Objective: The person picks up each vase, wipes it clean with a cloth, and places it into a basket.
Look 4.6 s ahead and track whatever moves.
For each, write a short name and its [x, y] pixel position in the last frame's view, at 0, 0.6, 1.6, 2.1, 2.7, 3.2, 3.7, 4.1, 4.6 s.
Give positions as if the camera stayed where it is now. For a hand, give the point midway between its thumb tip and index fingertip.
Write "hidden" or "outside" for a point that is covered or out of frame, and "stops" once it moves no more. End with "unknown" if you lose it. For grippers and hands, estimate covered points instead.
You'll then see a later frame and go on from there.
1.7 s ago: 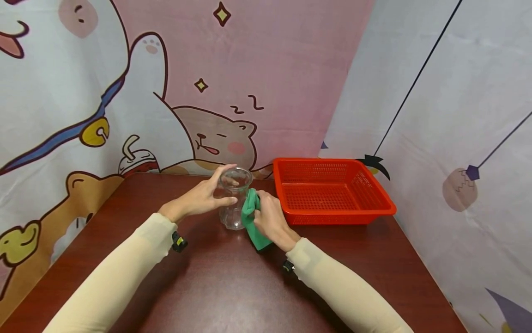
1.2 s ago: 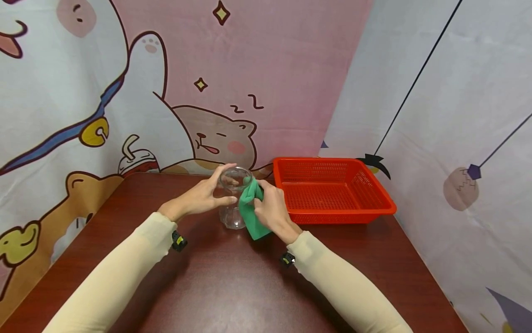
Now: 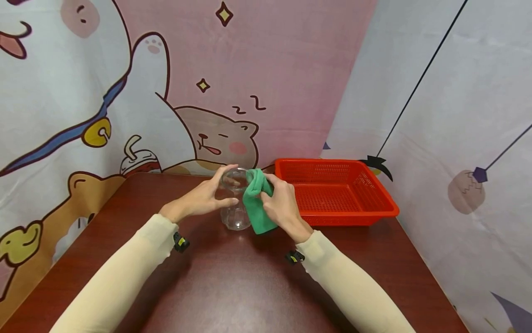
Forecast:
green cloth: [257, 202] [264, 212] [273, 226] [273, 227] [273, 226] [272, 226] [269, 224] [264, 216] [253, 209]
right hand: [266, 183] [273, 192] [281, 206] [282, 207] [282, 208] [281, 207] [278, 204] [274, 196] [261, 189]

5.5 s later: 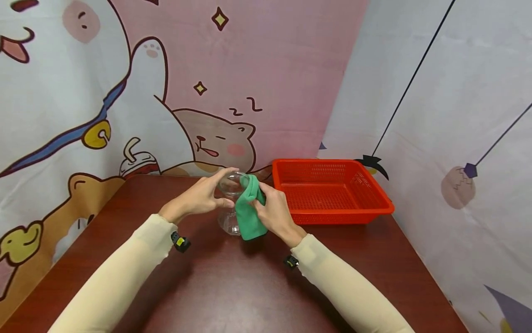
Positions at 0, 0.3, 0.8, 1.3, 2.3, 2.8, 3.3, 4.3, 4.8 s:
green cloth: [249, 208] [249, 213] [251, 224] [254, 235] [253, 237] [253, 234] [250, 224] [248, 208] [246, 207]
right hand: [255, 193] [254, 199] [256, 207] [262, 223] [262, 225] [258, 221] [255, 208] [254, 187] [252, 188]

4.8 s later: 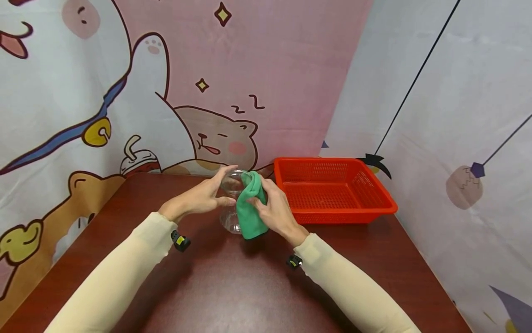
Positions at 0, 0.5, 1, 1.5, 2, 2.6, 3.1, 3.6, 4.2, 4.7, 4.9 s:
green cloth: [249, 206] [250, 210] [252, 220] [254, 226] [256, 232] [257, 233] [256, 233] [256, 229] [253, 217] [255, 202] [255, 201]
right hand: [255, 187] [253, 195] [254, 200] [255, 208] [260, 222] [260, 223] [260, 223] [260, 215] [257, 197] [259, 183] [259, 184]

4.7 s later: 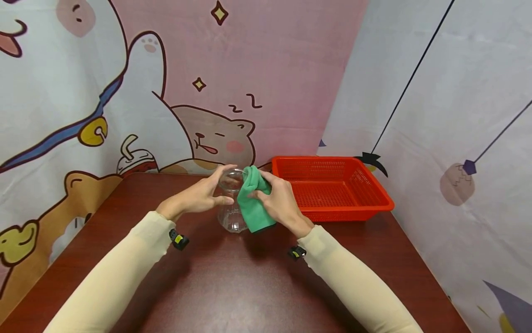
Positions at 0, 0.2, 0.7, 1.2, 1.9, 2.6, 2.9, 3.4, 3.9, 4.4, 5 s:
green cloth: [253, 201] [253, 200] [252, 200] [251, 201] [249, 203] [248, 209] [249, 215] [251, 224] [254, 231] stops
right hand: [256, 182] [256, 183] [255, 184] [255, 185] [254, 188] [253, 199] [252, 206] [254, 214] [259, 224] [261, 225] [258, 222]

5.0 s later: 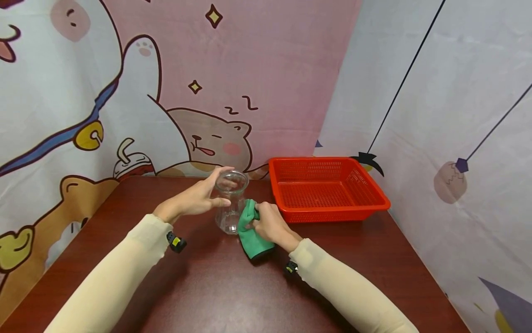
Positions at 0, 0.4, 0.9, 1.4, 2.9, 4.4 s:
green cloth: [251, 231] [248, 221] [245, 206] [247, 203] [246, 207] [252, 232]
right hand: [255, 223] [251, 210] [250, 193] [250, 189] [250, 197] [259, 223]

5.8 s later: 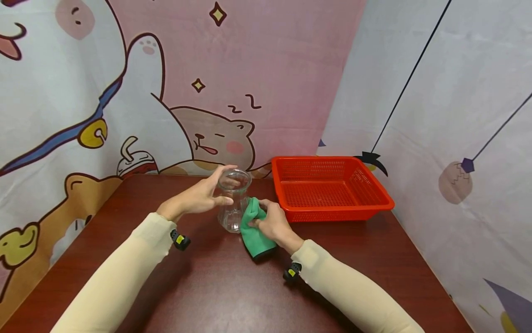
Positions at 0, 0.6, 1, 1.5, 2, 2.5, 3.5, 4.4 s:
green cloth: [254, 229] [248, 215] [249, 206] [250, 197] [251, 198] [249, 207] [254, 224] [256, 233]
right hand: [257, 212] [252, 198] [252, 187] [257, 181] [257, 184] [255, 193] [260, 215] [266, 224]

